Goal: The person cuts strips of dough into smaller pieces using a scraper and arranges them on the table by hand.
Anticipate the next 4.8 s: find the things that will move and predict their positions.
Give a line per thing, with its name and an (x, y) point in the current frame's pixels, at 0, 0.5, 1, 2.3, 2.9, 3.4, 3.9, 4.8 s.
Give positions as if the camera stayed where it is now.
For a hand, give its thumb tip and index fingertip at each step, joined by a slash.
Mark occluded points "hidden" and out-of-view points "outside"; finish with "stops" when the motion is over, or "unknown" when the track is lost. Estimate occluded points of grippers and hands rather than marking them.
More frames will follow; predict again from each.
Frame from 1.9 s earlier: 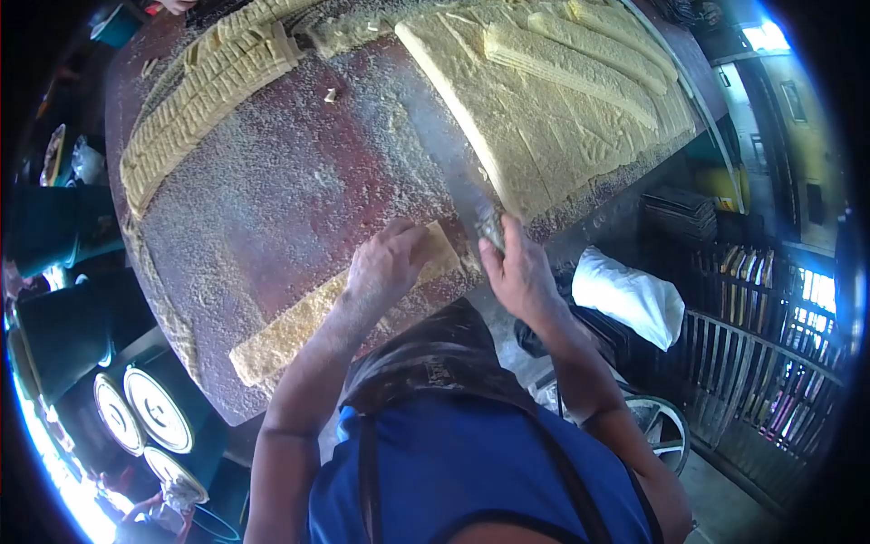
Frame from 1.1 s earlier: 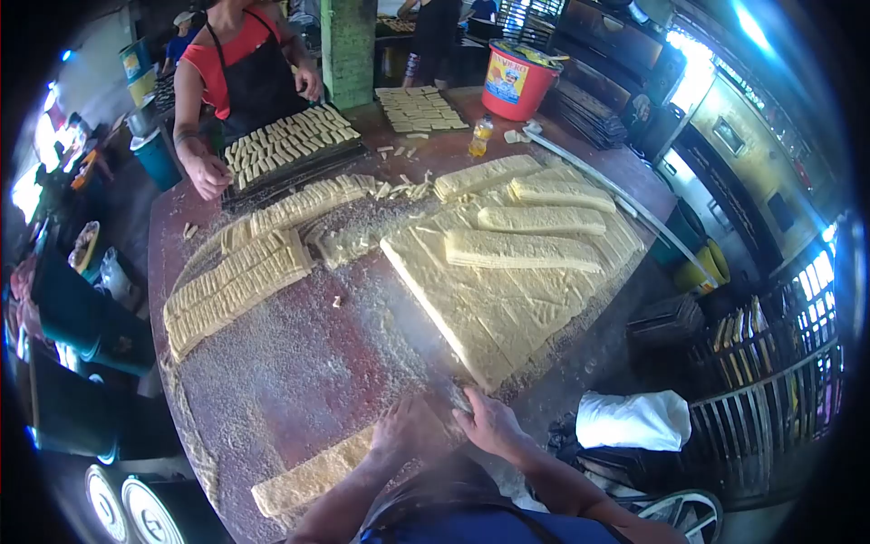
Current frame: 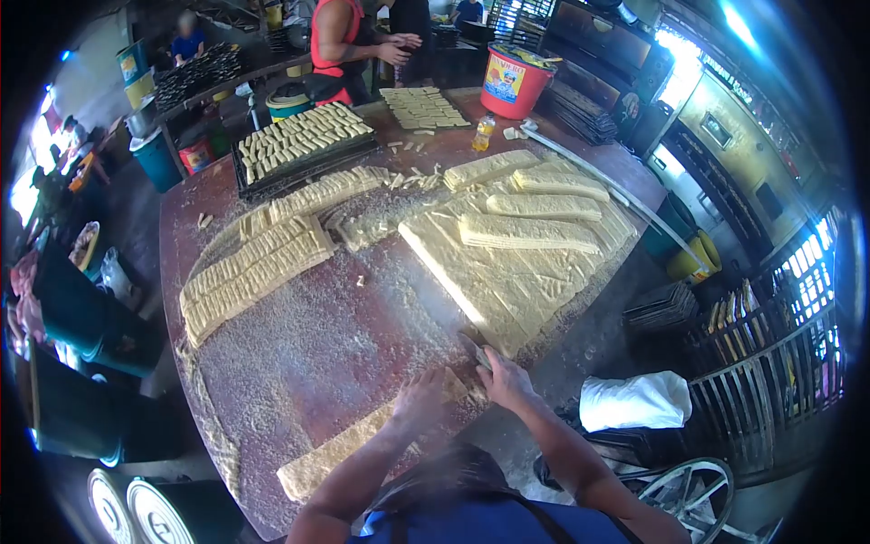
metal dough scraper: (476, 351) (473, 353) (463, 380) (436, 376) (425, 378) (431, 390) (431, 398) (417, 390)
left hand: (454, 405)/(439, 365) (449, 394)/(438, 370) (439, 384)/(440, 372) (430, 389)/(431, 382) (423, 393)/(423, 386) (418, 396)/(419, 388) (412, 400)/(411, 390) (399, 404)/(400, 393)
right hand: (480, 370)/(488, 348) (478, 369)/(486, 353) (471, 401)/(479, 382) (447, 398)/(453, 387) (438, 399)/(445, 388) (437, 410)/(445, 400) (438, 417)/(448, 404) (420, 407)/(428, 392)

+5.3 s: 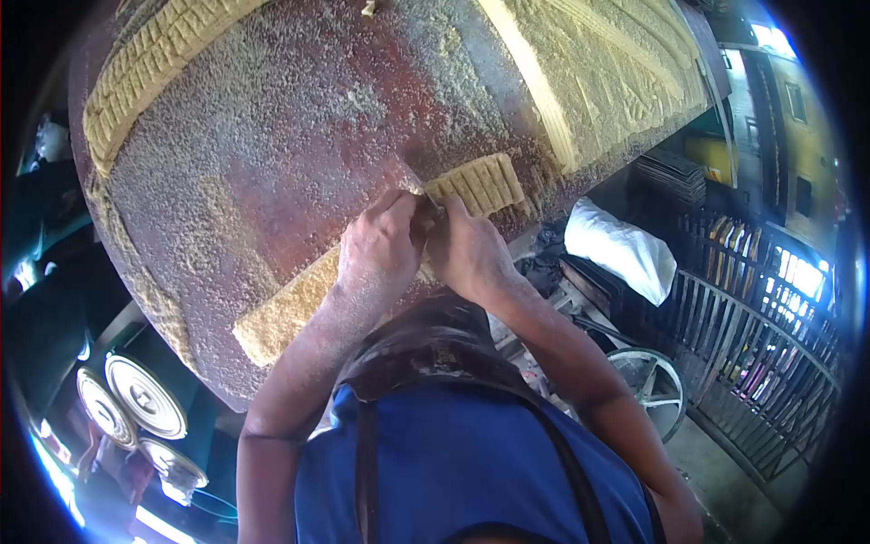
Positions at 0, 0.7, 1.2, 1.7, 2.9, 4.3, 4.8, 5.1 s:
metal dough scraper: (427, 197) (446, 243) (434, 237) (421, 226) (391, 239) (368, 285) (354, 275) (356, 290)
left hand: (415, 228)/(419, 212) (406, 234)/(407, 214) (391, 243)/(392, 218) (383, 247)/(385, 222) (367, 260)/(364, 238) (333, 283)/(330, 262) (323, 292)/(318, 267) (323, 297)/(324, 274)
right hand: (433, 240)/(448, 209) (456, 287)/(472, 248) (442, 281)/(462, 264) (431, 274)/(448, 254) (398, 271)/(413, 250) (380, 328)/(397, 304) (363, 319)/(380, 292) (358, 326)/(373, 302)

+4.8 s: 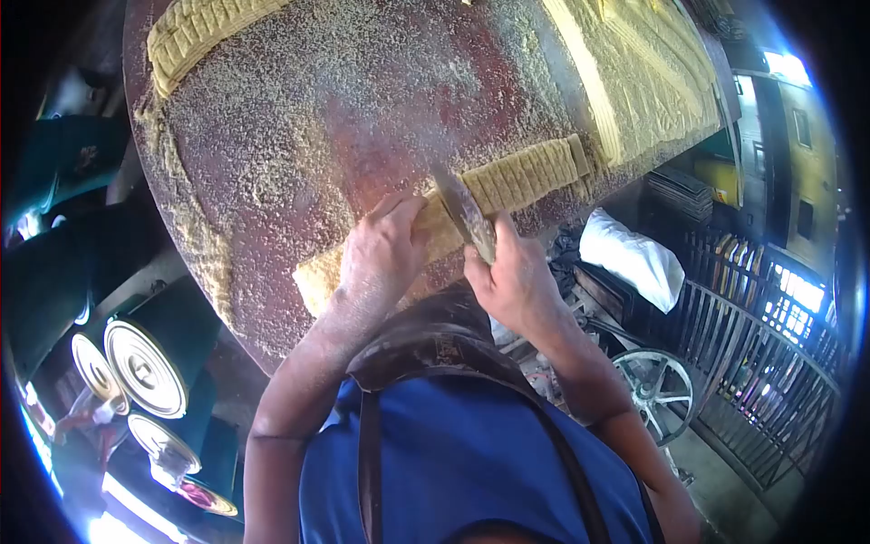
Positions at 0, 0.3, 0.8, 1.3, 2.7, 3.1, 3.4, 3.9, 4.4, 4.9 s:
metal dough scraper: (464, 212) (454, 232) (435, 204) (442, 239) (390, 215) (402, 271) (393, 242) (364, 228) (375, 283) (350, 237)
left hand: (420, 231)/(418, 206) (418, 237)/(422, 215) (414, 236)/(415, 210) (408, 236)/(411, 220) (378, 249)/(382, 227) (370, 262)/(368, 237) (364, 261)/(363, 235) (354, 266)/(357, 243) (345, 274)/(347, 255) (337, 271)/(342, 252)
right hand: (468, 255)/(486, 231) (452, 268)/(469, 245) (448, 251)/(457, 204) (443, 280)/(457, 236) (403, 262)/(419, 244) (410, 316)/(428, 292) (397, 277)/(414, 255) (375, 277)/(391, 255) (374, 327)/(393, 299) (360, 290)/(374, 253)

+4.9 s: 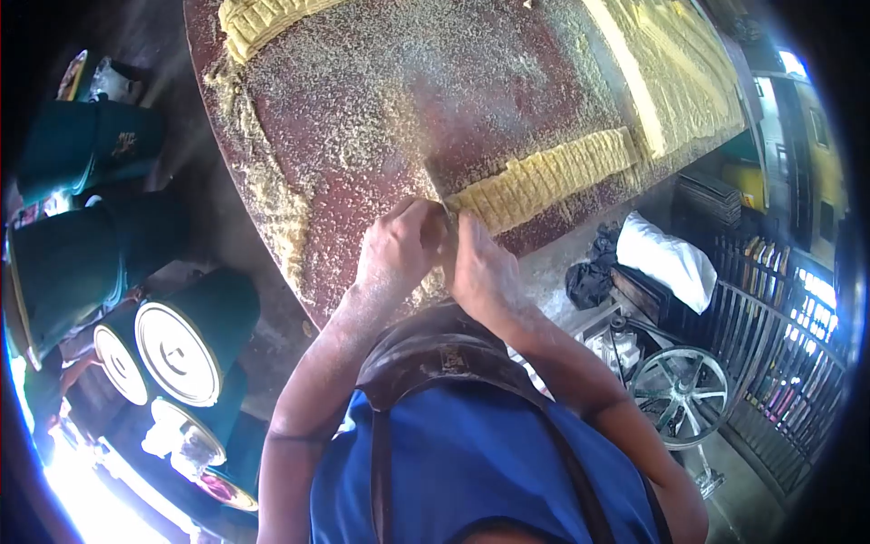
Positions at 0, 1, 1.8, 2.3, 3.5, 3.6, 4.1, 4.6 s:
metal dough scraper: (443, 199) (449, 237) (436, 251) (423, 220) (412, 258) (411, 254) (404, 244) (388, 199)
left hand: (429, 231)/(435, 212) (417, 248)/(417, 218) (400, 251)/(403, 223) (401, 242)/(402, 223) (380, 256)/(383, 235) (381, 256)/(383, 237) (369, 258)/(372, 239) (372, 253)/(369, 244)
right hand: (450, 250)/(466, 215) (448, 281)/(471, 263) (431, 287)/(455, 270) (417, 258)/(436, 237) (402, 301)/(426, 281) (403, 296)/(424, 274) (397, 294)/(421, 275) (375, 244)/(396, 234)

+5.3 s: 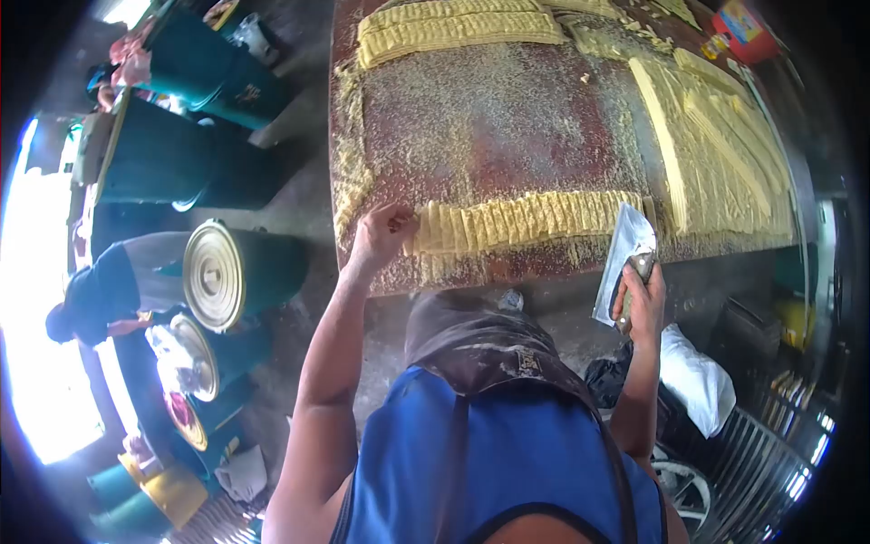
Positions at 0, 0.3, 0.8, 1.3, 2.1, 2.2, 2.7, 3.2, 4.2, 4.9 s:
metal dough scraper: (627, 265) (644, 255) (681, 224) (710, 174) (714, 186) stops
long yellow dough strip: (523, 219) (523, 219) (523, 219) (523, 219) (531, 215) (531, 215) (485, 88) (493, 53) stops
left hand: (413, 229)/(411, 215) (393, 221)/(390, 212) (405, 187)/(398, 188) (679, 53)/(666, 30) (470, 269)/(427, 216) (479, 260)/(437, 211) (437, 113)/(394, 74) (395, 132)/(372, 106) (455, 218)/(450, 194) (639, 227)/(645, 202)
right hand: (628, 266)/(631, 266) (646, 258)/(648, 259) (685, 228)/(689, 231) (728, 190)/(730, 170) (603, 246)/(634, 195) (597, 241)/(633, 193) (542, 104)/(572, 61) (630, 124)/(635, 100) (709, 349)/(726, 332) (726, 386)/(738, 379)

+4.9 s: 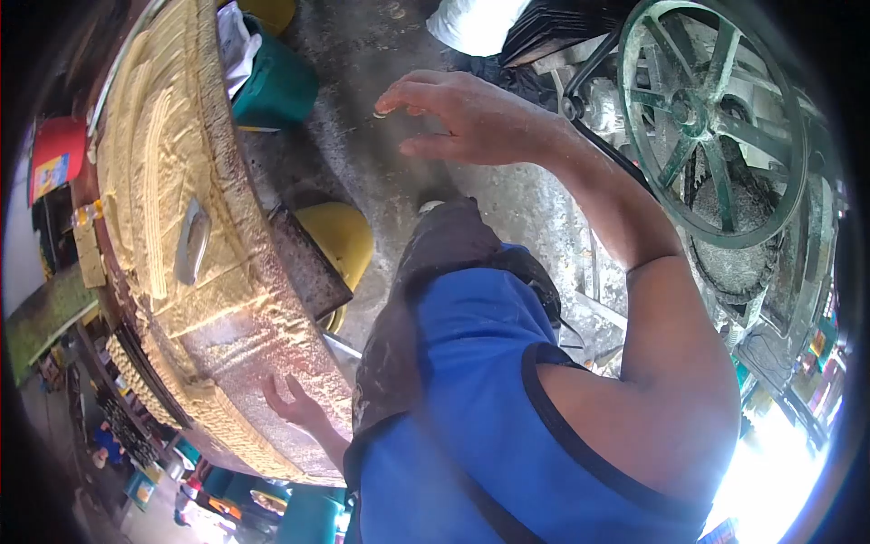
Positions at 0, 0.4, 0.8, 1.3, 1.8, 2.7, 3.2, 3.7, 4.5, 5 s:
metal dough scraper: (192, 241) (192, 241) (192, 241) (192, 241) (192, 241) (192, 241) (192, 241) (192, 241) (233, 315) (254, 332)
long yellow dough strip: (217, 310) (217, 310) (217, 310) (212, 303) (208, 301) (322, 394) (317, 392) stops
left hand: (287, 377)/(266, 376) (302, 362)/(280, 362) (250, 382)/(245, 380) (172, 336)/(177, 328) (164, 322)/(175, 322) (349, 457)/(355, 459) (336, 423)/(301, 432) (304, 380)/(264, 385) (272, 344)/(234, 348) (259, 351)/(255, 348)
right hand: (408, 145)/(383, 103) (400, 129)/(379, 94) (295, 306)/(280, 283) (242, 291)/(246, 270) (223, 301)/(224, 283) (259, 366)/(266, 354) (254, 331)/(249, 317) (222, 315)/(211, 307) (231, 324)/(215, 318) (257, 356)/(245, 342)

